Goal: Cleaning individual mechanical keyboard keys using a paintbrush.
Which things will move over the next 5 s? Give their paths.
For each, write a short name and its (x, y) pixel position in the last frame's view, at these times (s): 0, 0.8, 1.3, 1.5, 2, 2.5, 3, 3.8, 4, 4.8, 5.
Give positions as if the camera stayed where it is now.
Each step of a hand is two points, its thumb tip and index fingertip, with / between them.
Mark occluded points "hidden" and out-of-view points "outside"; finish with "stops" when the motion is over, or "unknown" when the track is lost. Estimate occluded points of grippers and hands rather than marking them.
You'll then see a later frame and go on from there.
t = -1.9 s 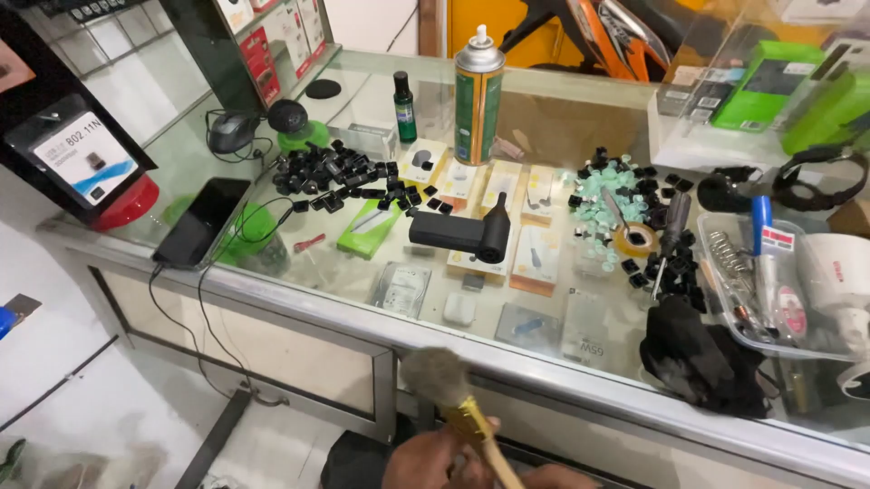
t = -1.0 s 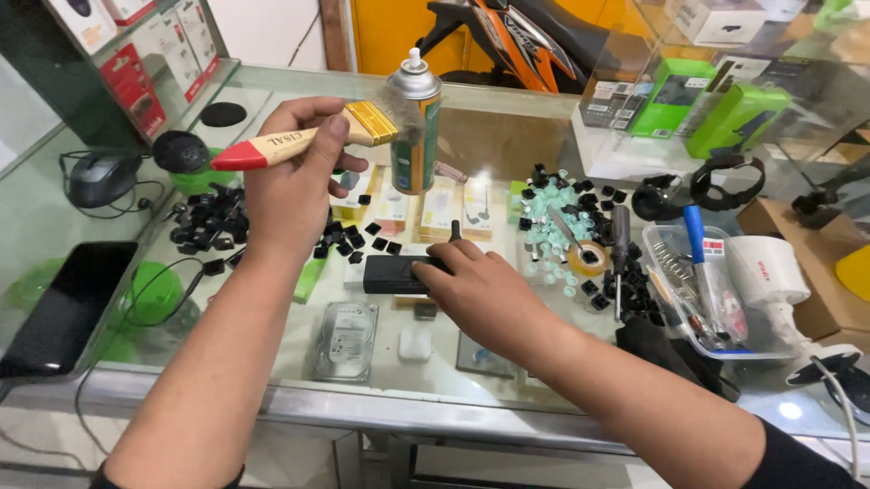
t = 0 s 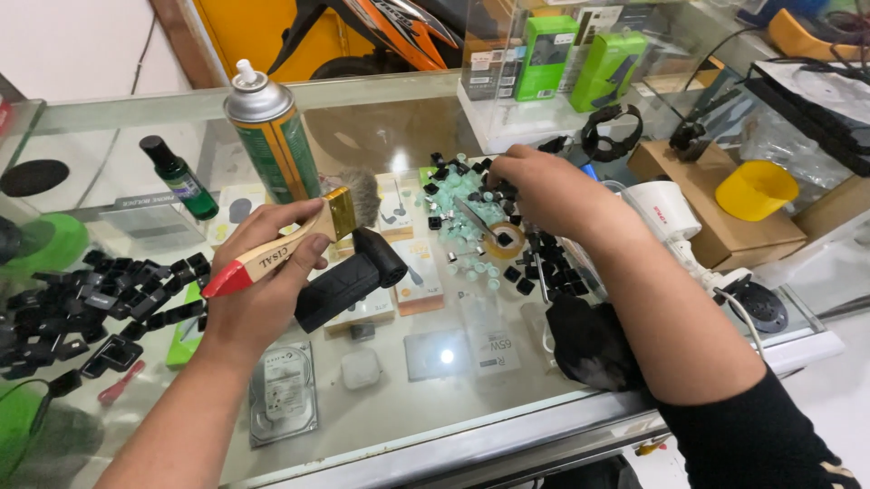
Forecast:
wooden paintbrush with red tip: (299, 239) (301, 272) (339, 300) (344, 297) (331, 311) (317, 287) (348, 288) (339, 279) (337, 285) (364, 300) (363, 301)
long black keycap: hidden (420, 220) (430, 205) (429, 218) (428, 214) (426, 231) (422, 224) hidden hidden hidden hidden
left hand: (319, 235)/(314, 204) (315, 262)/(320, 215) (361, 283)/(369, 251) (362, 282)/(374, 255) (359, 291)/(371, 260) (333, 270)/(354, 257) (365, 272)/(373, 256) (357, 268)/(368, 253) (357, 271)/(367, 259) (377, 289)/(389, 272) (378, 292)/(391, 279)
right hand: (523, 198)/(499, 187) (425, 219)/(393, 191) (432, 208)/(414, 184) (427, 215)/(416, 192) (437, 210)/(410, 193) (429, 210)/(432, 198) (429, 203)/(400, 200) (422, 222)/(398, 198) (425, 222)/(395, 195) (422, 213)/(416, 215) (416, 214)/(410, 220)

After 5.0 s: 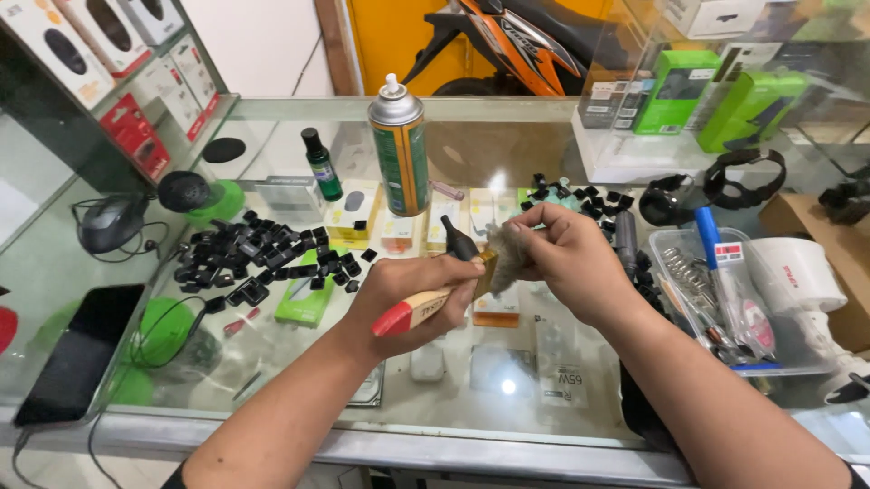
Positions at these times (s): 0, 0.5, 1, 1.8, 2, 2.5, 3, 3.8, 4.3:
wooden paintbrush with red tip: (449, 291) (455, 297) (393, 285) (428, 224) (435, 216) (481, 260) (313, 179) (393, 207) (425, 216)
black handheld air blower: (457, 247) (457, 247) (453, 273) (474, 192) (484, 184) (470, 200) stops
long black keycap: hidden (511, 243) (562, 206) (563, 209) (560, 208) (525, 240) (496, 267) hidden hidden
left hand: (463, 286)/(477, 277) (479, 290)/(472, 292) (410, 291)/(422, 273) (464, 230)/(447, 216) (464, 213)/(454, 207) (516, 245)/(515, 254) (315, 167)/(342, 165) (407, 202)/(409, 171) (435, 213)/(430, 201)
right hand: (510, 226)/(502, 231) (515, 224)/(508, 226) (576, 173)/(566, 175) (578, 175)/(567, 175) (575, 176)/(563, 174) (532, 216)/(516, 215) (490, 256)/(494, 242) (606, 207)/(590, 200) (610, 199)/(602, 191)

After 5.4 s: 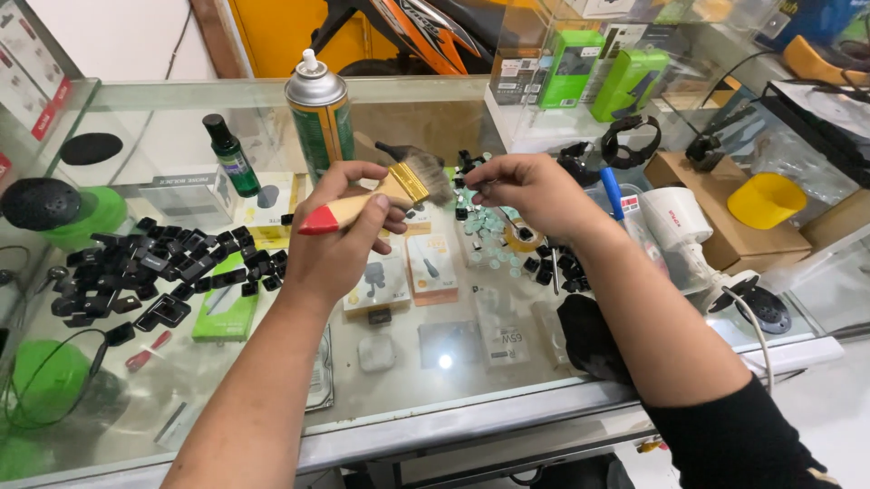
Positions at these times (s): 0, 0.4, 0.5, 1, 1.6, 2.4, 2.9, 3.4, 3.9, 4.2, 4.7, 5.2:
wooden paintbrush with red tip: (377, 201) (406, 221) (387, 230) (409, 261) (425, 247) (416, 256) (411, 247) (407, 230) (400, 225) (328, 206) (325, 207) (348, 208)
small black keycap: (459, 182) (459, 213) (459, 221) (460, 215) (457, 221) (453, 229) (463, 216) (434, 236) (405, 256) (387, 267) hidden hidden
left hand: (383, 197)/(388, 182) (405, 209)/(417, 214) (396, 219)/(409, 220) (425, 251)/(436, 254) (432, 249)/(437, 252) (420, 252)/(425, 258) (417, 246)/(416, 252) (407, 227)/(421, 222) (398, 222)/(400, 221) (338, 197)/(349, 189) (330, 194)/(341, 187) (356, 202)/(362, 199)
right hand: (488, 194)/(470, 180) (476, 229)/(460, 164) (472, 232)/(459, 161) (472, 227)/(469, 153) (470, 231)/(467, 153) (468, 233)/(463, 159) (474, 227)/(468, 157) (464, 201)/(453, 202) (460, 209)/(450, 206) (387, 278)/(378, 262) (430, 205)/(417, 195) (528, 176)/(509, 163)

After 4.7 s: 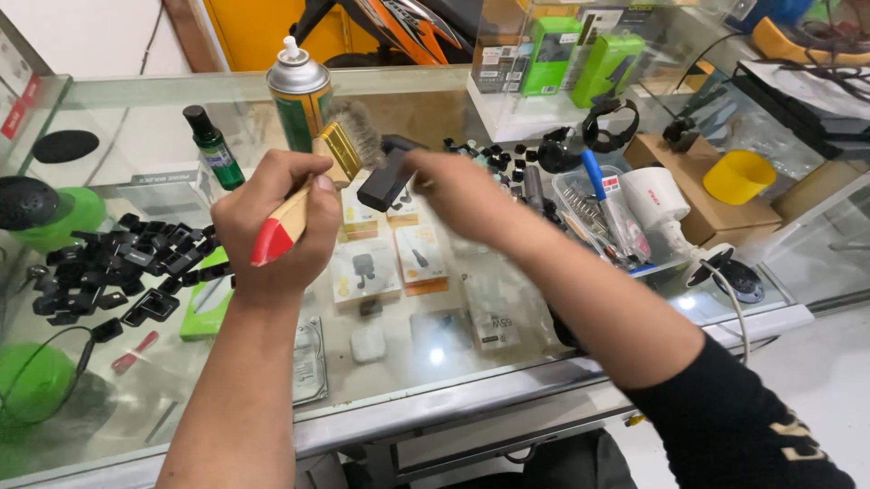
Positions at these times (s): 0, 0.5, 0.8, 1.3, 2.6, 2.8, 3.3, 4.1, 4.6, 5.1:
wooden paintbrush with red tip: (313, 190) (336, 191) (343, 193) (390, 202) (432, 222) (418, 215) (433, 212) (412, 203) (417, 209) (247, 173)
small black keycap: hidden hidden hidden (446, 192) hidden hidden hidden hidden hidden (312, 246)
left hand: (318, 176)/(328, 169) (344, 184)/(350, 182) (353, 187)/(360, 183) (401, 201)/(419, 169) (435, 211)/(458, 202) (431, 209)/(454, 196) (442, 209)/(462, 189) (416, 195)/(441, 183) (424, 202)/(442, 196) (239, 156)/(279, 144)
right hand: (418, 190)/(404, 181) (512, 161)/(494, 149) (517, 157)/(502, 145) (460, 190)/(454, 142) (466, 169)/(461, 176) (474, 163)/(472, 166) (485, 151)/(489, 162) (480, 173)/(484, 129) (484, 179)/(489, 118) (321, 248)/(321, 248)

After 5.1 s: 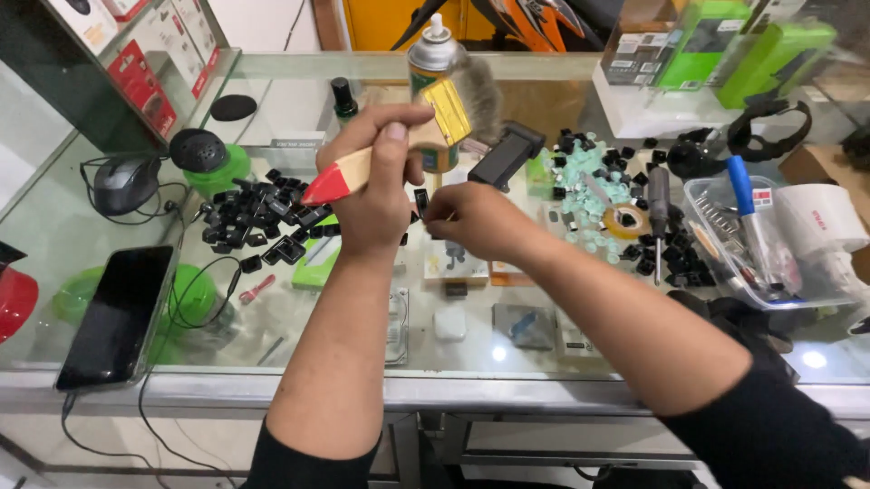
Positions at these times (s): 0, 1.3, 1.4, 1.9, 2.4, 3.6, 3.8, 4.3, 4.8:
wooden paintbrush with red tip: (398, 143) (490, 165) (498, 160) (512, 182) (515, 189) (543, 197) (527, 190) stops
small black keycap: hidden hidden (655, 236) hidden hidden hidden (611, 171) (611, 172) (608, 158)
left hand: (396, 126)/(429, 118) (506, 158)/(519, 124) (511, 162)/(516, 114) (523, 167)/(540, 166) (519, 168)/(537, 174) (550, 187)/(561, 181) (540, 181)/(554, 180) stops
right hand: (434, 224)/(433, 225) (668, 253)/(658, 234) (661, 247)/(650, 230) (584, 184)/(572, 154) (579, 190)/(575, 176) (608, 166)/(605, 164) (617, 160)/(613, 166) (622, 159)/(618, 161) (613, 167)/(612, 149)

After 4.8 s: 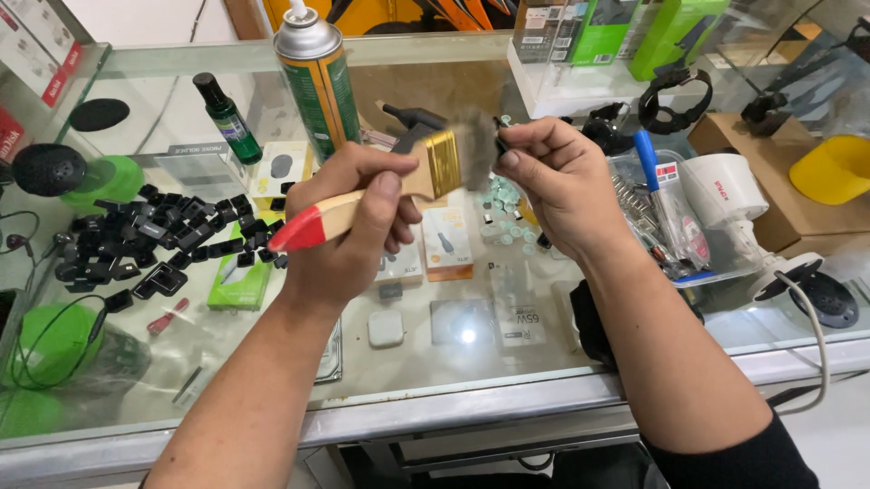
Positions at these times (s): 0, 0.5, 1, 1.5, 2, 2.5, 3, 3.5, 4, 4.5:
wooden paintbrush with red tip: (386, 193) (399, 195) (391, 193) (400, 194) (430, 213) (413, 218) (517, 273) (498, 247) (494, 253) (404, 170)
long black keycap: hidden hidden hidden hidden (317, 187) (317, 187) (317, 187) (276, 189) hidden hidden
small black keycap: (500, 144) (511, 139) (506, 138) (505, 138) (518, 136) (509, 140) hidden hidden hidden hidden
left hand: (393, 178)/(419, 172) (412, 179)/(432, 166) (404, 175)/(425, 160) (411, 178)/(434, 165) (440, 197)/(457, 189) (421, 200)/(436, 202) (505, 257)/(536, 280) (488, 226)/(522, 252) (503, 247)/(518, 254) (426, 195)/(425, 151)
right hand: (506, 153)/(504, 133) (515, 141)/(516, 122) (517, 147)/(511, 123) (520, 144)/(511, 126) (528, 131)/(521, 122) (511, 146)/(506, 131) (362, 217)/(347, 201) (292, 188)/(268, 187) (213, 282)/(210, 190) (368, 216)/(358, 208)

